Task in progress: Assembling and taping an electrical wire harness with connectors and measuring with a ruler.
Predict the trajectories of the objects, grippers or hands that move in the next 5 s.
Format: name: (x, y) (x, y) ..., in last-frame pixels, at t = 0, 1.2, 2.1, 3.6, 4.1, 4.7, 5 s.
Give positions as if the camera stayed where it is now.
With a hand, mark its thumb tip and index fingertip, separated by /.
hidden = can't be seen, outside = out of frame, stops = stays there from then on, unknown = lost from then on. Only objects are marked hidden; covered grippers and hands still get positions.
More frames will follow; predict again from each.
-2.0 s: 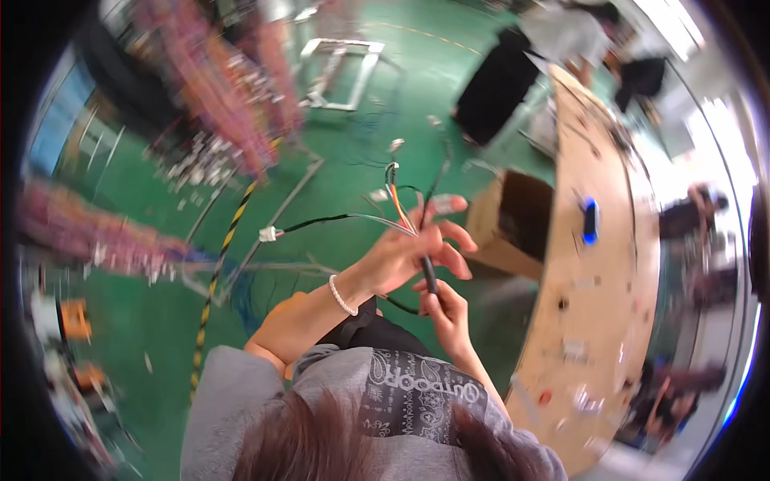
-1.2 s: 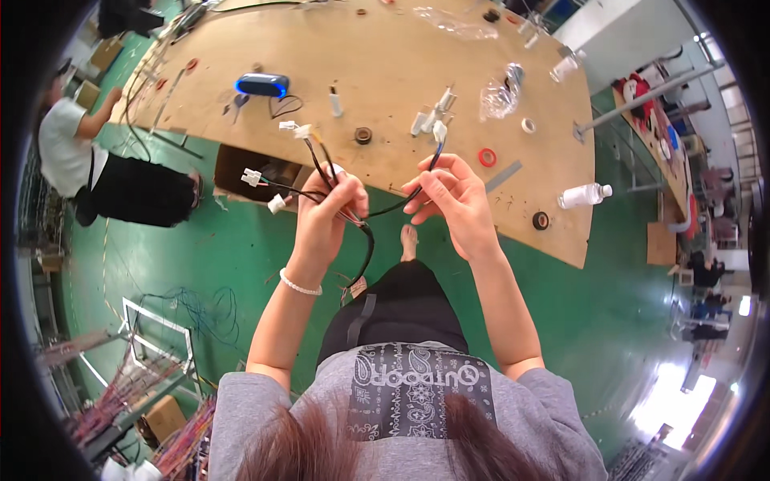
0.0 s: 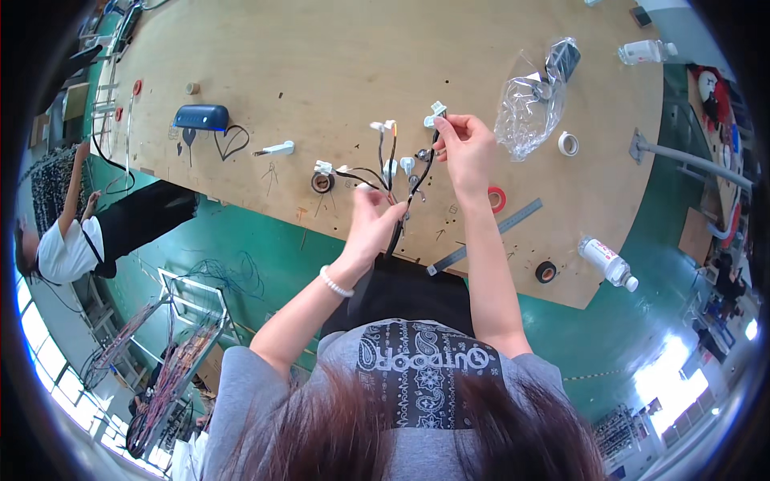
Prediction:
left hand: (396, 204)/(380, 192) (442, 106)/(443, 106) (394, 197)/(401, 192) (411, 203)/(403, 200) (415, 209)/(405, 209) stops
right hand: (440, 120)/(443, 123) (445, 121)/(445, 122) (408, 154)/(422, 149) (434, 167)/(430, 142) (421, 167)/(410, 152) (398, 199)/(400, 189) (428, 181)/(431, 178)

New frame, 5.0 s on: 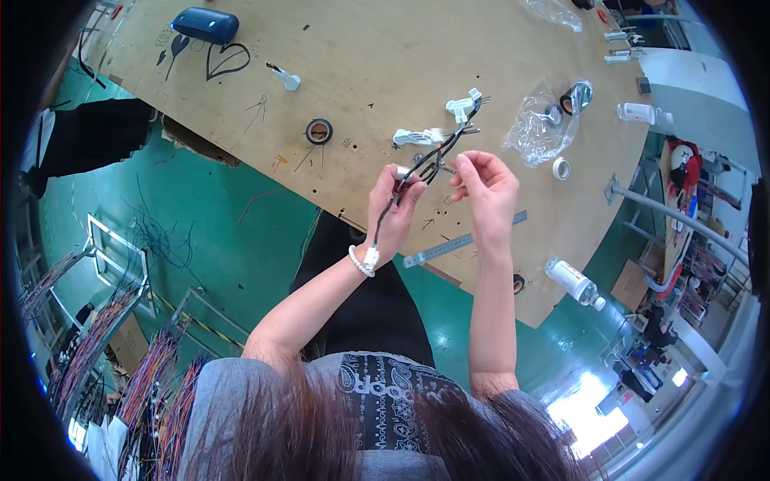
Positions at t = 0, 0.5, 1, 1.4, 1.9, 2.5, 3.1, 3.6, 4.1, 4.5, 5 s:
black wire harness with white connectors: (407, 183) (411, 184) (414, 178) (419, 178) (421, 179) (413, 182) (397, 195) (398, 204) (419, 176) (436, 170) (426, 173)
left hand: (426, 185)/(414, 183) (433, 182)/(421, 184) (434, 177)/(422, 179) (432, 183)/(420, 182) (431, 182)/(422, 181) (412, 187)/(410, 176) (379, 223)/(374, 220) (354, 208)/(351, 209) (411, 182)/(415, 193) (441, 183)/(438, 176) (427, 174)/(422, 169)
right hand: (461, 155)/(460, 154) (452, 146)/(461, 135) (447, 145)/(443, 134) (406, 223)/(395, 204) (482, 123)/(483, 115) (478, 175)/(476, 169) (387, 196)/(382, 199) (391, 210)/(372, 216) (457, 216)/(461, 197) (469, 155)/(471, 144) (436, 139)/(429, 130)

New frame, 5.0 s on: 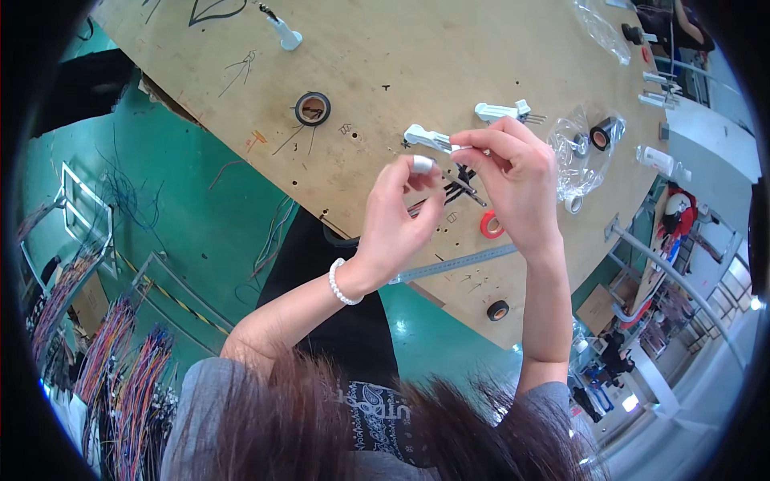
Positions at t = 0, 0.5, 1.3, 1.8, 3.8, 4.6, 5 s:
black wire harness with white connectors: (443, 192) (452, 186) (438, 192) (431, 194) (449, 180) (461, 185) (439, 184)
black electrical tape roll: (313, 108) (313, 108) (313, 108) (313, 108) hidden hidden (478, 240)
left hand: (442, 191)/(437, 183) (458, 167)/(456, 172) (425, 203)/(416, 193) (429, 194)/(424, 182) (442, 177)/(445, 182) (452, 191)/(456, 196) (437, 202)/(436, 195)
right hand: (468, 154)/(462, 140) (466, 135)/(461, 129) (440, 192)/(441, 191) (437, 191)/(440, 190) (471, 146)/(477, 130) (309, 123)/(328, 107) (466, 253)/(470, 243)

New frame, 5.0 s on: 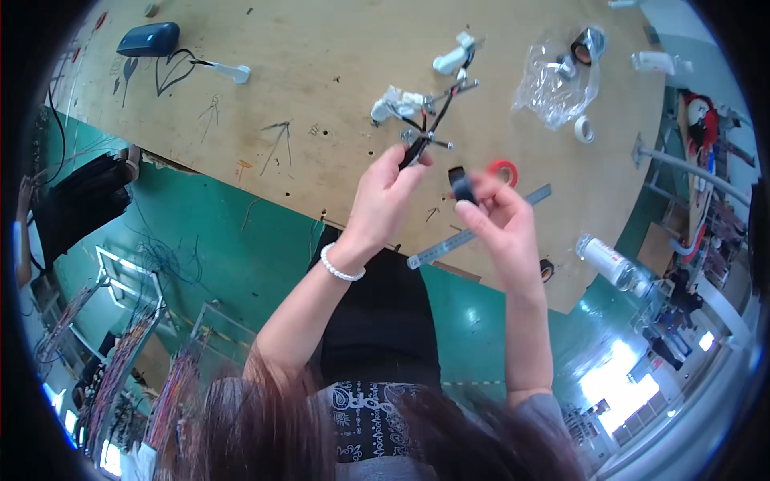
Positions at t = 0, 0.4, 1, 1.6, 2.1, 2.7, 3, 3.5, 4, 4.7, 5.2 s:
black wire harness with white connectors: (416, 149) (406, 152) (413, 150) (411, 150) (434, 130) (414, 146) (409, 153) (426, 132) (414, 148) (418, 149) (437, 115)
black electrical tape roll: (463, 189) (447, 181) (431, 165) (438, 158) (390, 127) (399, 133) (425, 158) (394, 143) (401, 134) stops
left hand: (419, 166)/(420, 161) (423, 169)/(420, 166) (405, 153)/(389, 139) (409, 160)/(410, 146) (423, 182)/(409, 163) (394, 138)/(405, 161) (397, 146)/(401, 165) (422, 169)/(406, 166) (403, 135)/(403, 169) (404, 136)/(410, 167) (407, 181)/(391, 190)
right hand: (457, 207)/(460, 196) (452, 206)/(452, 189) (444, 162)/(437, 157) (461, 169)/(451, 160) (402, 161)/(412, 136) (418, 159)/(397, 133) (419, 170)/(431, 154) (397, 167)/(412, 145) (392, 152)/(425, 140) (429, 178)/(454, 165) (397, 166)/(391, 139)

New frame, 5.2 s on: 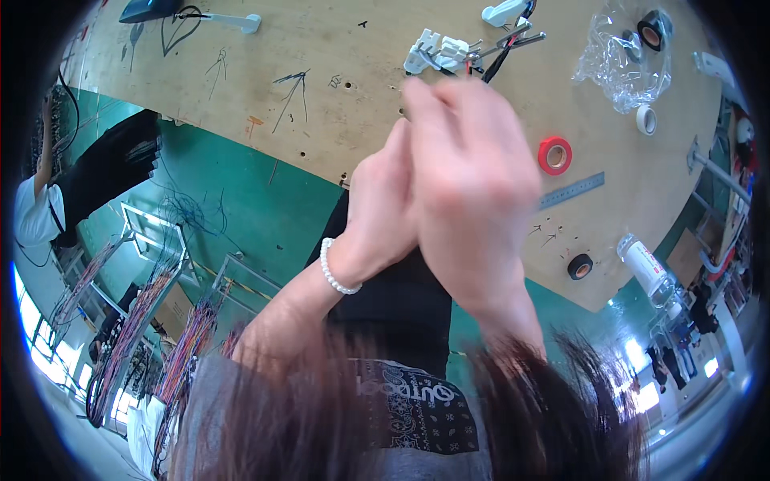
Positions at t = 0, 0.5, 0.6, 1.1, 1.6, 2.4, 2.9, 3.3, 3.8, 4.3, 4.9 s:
black wire harness with white connectors: (487, 75) (455, 119) (452, 119) (439, 130) (442, 125) (445, 133) (440, 133) (428, 130) (457, 109) (430, 130) (425, 134)
black electrical tape roll: (434, 94) (429, 90) (426, 93) (464, 166) (414, 114) (417, 120) (404, 129) (429, 141) (385, 127) (415, 137) (401, 131)
left hand: (444, 151)/(422, 159) (436, 108)/(438, 160) (431, 107)/(437, 162) (424, 151)/(428, 159) (417, 117)/(427, 169) (418, 128)/(427, 167) (434, 174)/(414, 177) (394, 138)/(399, 182) (430, 194)/(411, 171) (394, 128)/(390, 170) (398, 126)/(398, 176)
right hand: (432, 131)/(425, 97) (491, 116)/(439, 87) (483, 112)/(431, 85) (484, 165)/(459, 137) (470, 123)/(447, 99) (463, 137)/(441, 115) (453, 152)/(439, 140) (437, 140)/(419, 135) (394, 164)/(409, 154) (418, 167)/(416, 133) (433, 163)/(442, 141)

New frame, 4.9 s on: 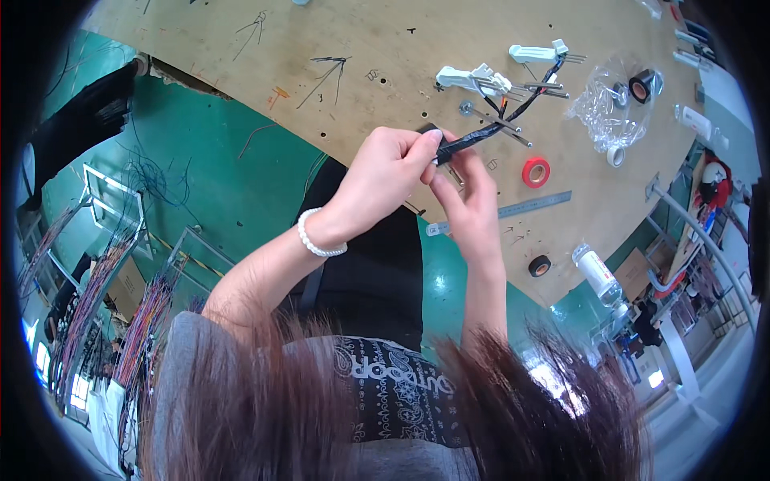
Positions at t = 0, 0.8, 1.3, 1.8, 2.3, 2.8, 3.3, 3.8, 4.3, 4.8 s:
black wire harness with white connectors: (457, 146) (443, 156) (412, 188) (409, 191) (428, 154) (415, 140) (413, 154) (428, 180) (434, 160) (433, 151)
black electrical tape roll: (433, 137) (440, 145) (440, 145) (440, 145) (440, 145) (440, 145) (440, 145) (440, 145) (440, 145) (431, 181)
left hand: (438, 135)/(425, 174) (404, 190)/(398, 195) (338, 272)/(334, 268) (259, 329)/(259, 327) (256, 327)/(253, 327) (270, 308)/(265, 307) (252, 275)/(247, 273) (330, 204)/(338, 205) (414, 177)/(411, 205) (413, 164)/(403, 195)
right hand: (455, 170)/(462, 152) (449, 213)/(440, 194) (416, 191)/(388, 196) (429, 185)/(400, 194) (410, 193)/(389, 175) (401, 195)/(375, 195) (393, 206)/(368, 204) (400, 225)/(374, 234) (389, 209)/(383, 185) (399, 183)/(416, 175)

